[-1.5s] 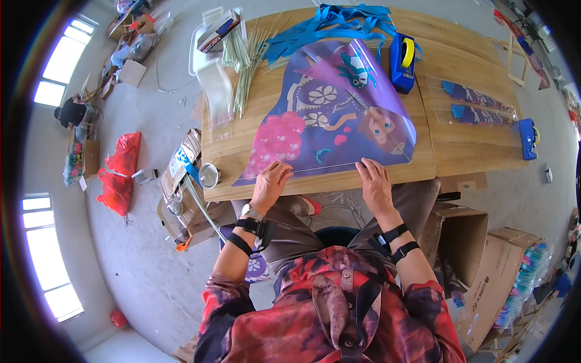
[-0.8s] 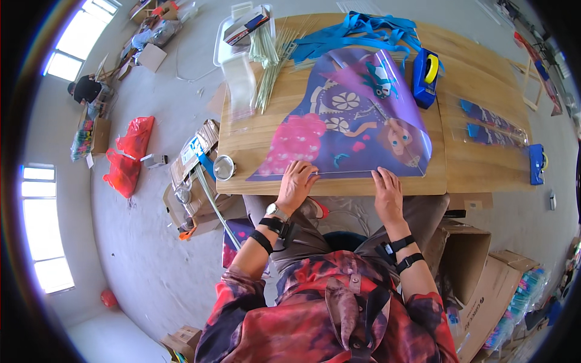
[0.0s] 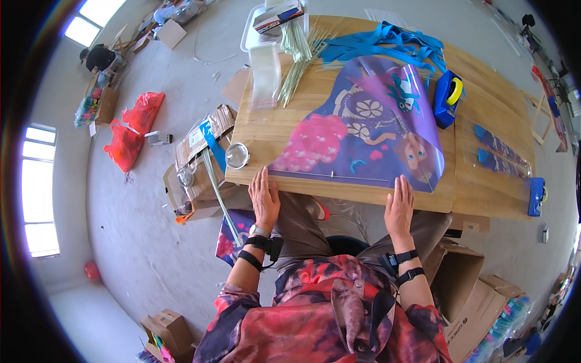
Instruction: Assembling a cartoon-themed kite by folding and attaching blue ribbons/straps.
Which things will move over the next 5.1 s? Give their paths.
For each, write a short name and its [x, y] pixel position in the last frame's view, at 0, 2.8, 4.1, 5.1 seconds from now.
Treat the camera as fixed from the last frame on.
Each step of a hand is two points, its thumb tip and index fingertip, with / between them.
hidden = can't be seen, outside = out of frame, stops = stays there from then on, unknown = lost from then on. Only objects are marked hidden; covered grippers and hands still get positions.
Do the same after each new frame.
left hand: [274, 184]/[265, 168] [273, 186]/[268, 170] [361, 155]/[369, 142] [426, 108]/[429, 110]
right hand: [391, 194]/[398, 178] [389, 194]/[392, 180] [447, 139]/[453, 132] [439, 137]/[436, 141]

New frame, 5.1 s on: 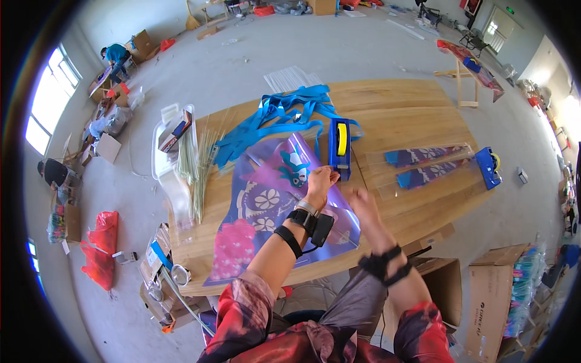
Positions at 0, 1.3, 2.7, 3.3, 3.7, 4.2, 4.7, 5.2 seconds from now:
long clear tape strip: [345, 186] [341, 236] [262, 278] [262, 273] [263, 273] [261, 272] [263, 271] [266, 270]
left hand: [327, 167]/[332, 166] [334, 169]/[333, 172] [203, 286]/[203, 285] [208, 283]/[208, 280] [210, 283]/[210, 281] [209, 281]/[209, 279] [212, 281]/[203, 277] [213, 279]/[204, 277]
right hand: [346, 192]/[345, 196] [345, 299]/[342, 299] [324, 262]/[325, 261] [325, 254]/[326, 253] [328, 253]/[329, 252] [324, 254]/[325, 251] [326, 252]/[328, 241] unknown

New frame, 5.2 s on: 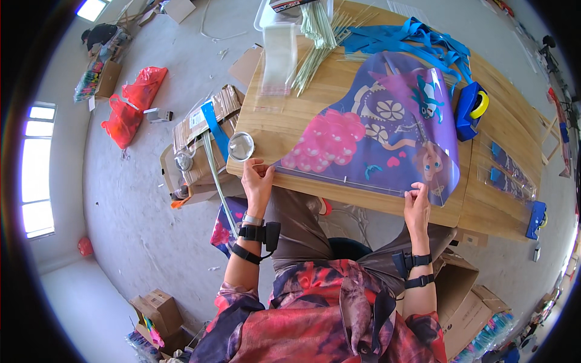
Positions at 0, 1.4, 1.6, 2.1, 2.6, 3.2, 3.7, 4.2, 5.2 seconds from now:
left hand: [272, 167]/[261, 161] [271, 165]/[261, 161] [271, 165]/[261, 161] [272, 165]/[263, 160] [273, 166]/[263, 158] [273, 165]/[263, 158] [275, 174]/[272, 158] [289, 192]/[283, 165] [322, 201]/[331, 178]

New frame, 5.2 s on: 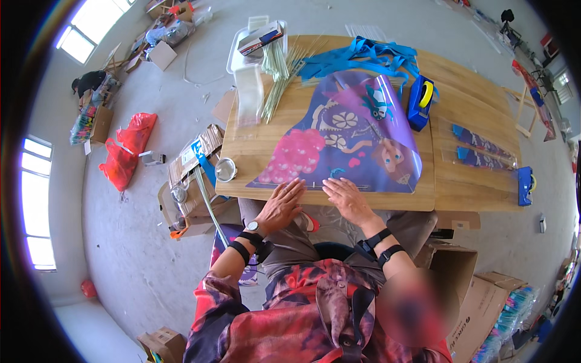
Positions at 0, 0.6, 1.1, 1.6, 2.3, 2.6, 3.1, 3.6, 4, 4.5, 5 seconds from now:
short clear tape piece: hidden hidden hidden hidden hidden hidden hidden [426, 120] [429, 136] [338, 175] [319, 185]
left hand: [300, 209]/[304, 187] [301, 209]/[309, 188] [260, 204]/[267, 187] [249, 202]/[248, 189] [289, 192]/[288, 177] [293, 187]/[286, 169] [294, 188]/[287, 169] [293, 187]/[288, 169] [298, 185]/[292, 167] [300, 194]/[300, 179] [309, 208]/[311, 191]
right hand: [331, 199]/[325, 187] [330, 200]/[321, 188] [388, 204]/[380, 192] [385, 205]/[382, 191] [397, 177]/[396, 170] [427, 124]/[429, 122] [425, 116]/[424, 119] [426, 120]/[424, 122] [425, 136]/[425, 141] [349, 170]/[342, 176] [332, 182]/[323, 188]

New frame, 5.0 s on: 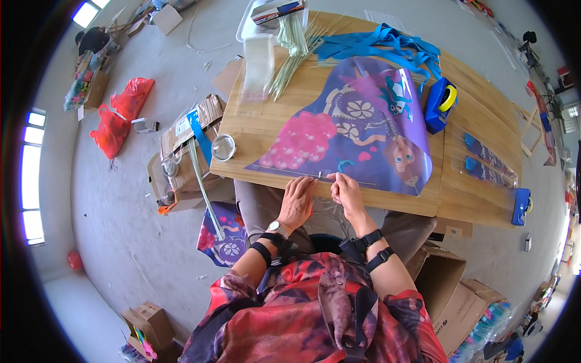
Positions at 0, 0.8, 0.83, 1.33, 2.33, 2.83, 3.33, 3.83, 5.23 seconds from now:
short clear tape piece: hidden hidden hidden hidden hidden hidden hidden [440, 123] [312, 175]
left hand: [310, 198]/[315, 180] [312, 200]/[319, 180] [312, 200]/[320, 180] [314, 199]/[324, 182] [314, 195]/[322, 181] [303, 179]/[301, 165] [302, 179]/[300, 165] [302, 179]/[301, 165] [300, 197]/[305, 180]
right hand: [338, 173]/[328, 178] [336, 173]/[327, 178] [336, 173]/[327, 178] [331, 176]/[331, 173] [338, 169]/[339, 167] [447, 124]/[448, 126] [442, 119]/[441, 122] [442, 124]/[441, 127] [327, 171]/[317, 175]

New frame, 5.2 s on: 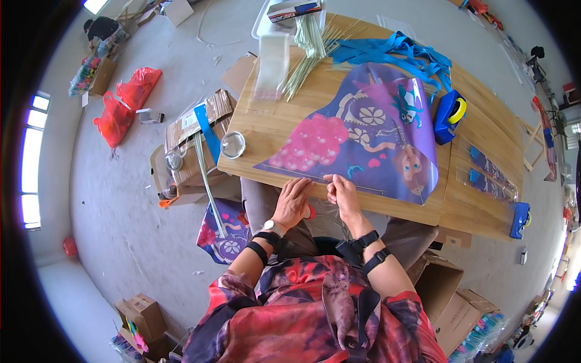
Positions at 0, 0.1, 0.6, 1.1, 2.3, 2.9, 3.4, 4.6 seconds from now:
purple cartoon kite sheet: [365, 135] [365, 135] [365, 135] [365, 135] [363, 133] [357, 159] [346, 109] [364, 137]
left hand: [306, 199]/[313, 182] [306, 199]/[313, 182] [309, 200]/[314, 182] [313, 200]/[321, 183] [308, 200]/[304, 197] [312, 185]/[309, 192] [315, 73]/[317, 57] [310, 114]/[309, 99]
right hand: [336, 175]/[325, 179] [335, 175]/[324, 179] [334, 175]/[324, 179] [328, 176]/[327, 175] [350, 178]/[352, 178] [388, 172]/[397, 156] [391, 159]/[405, 149] [365, 192]/[373, 173]

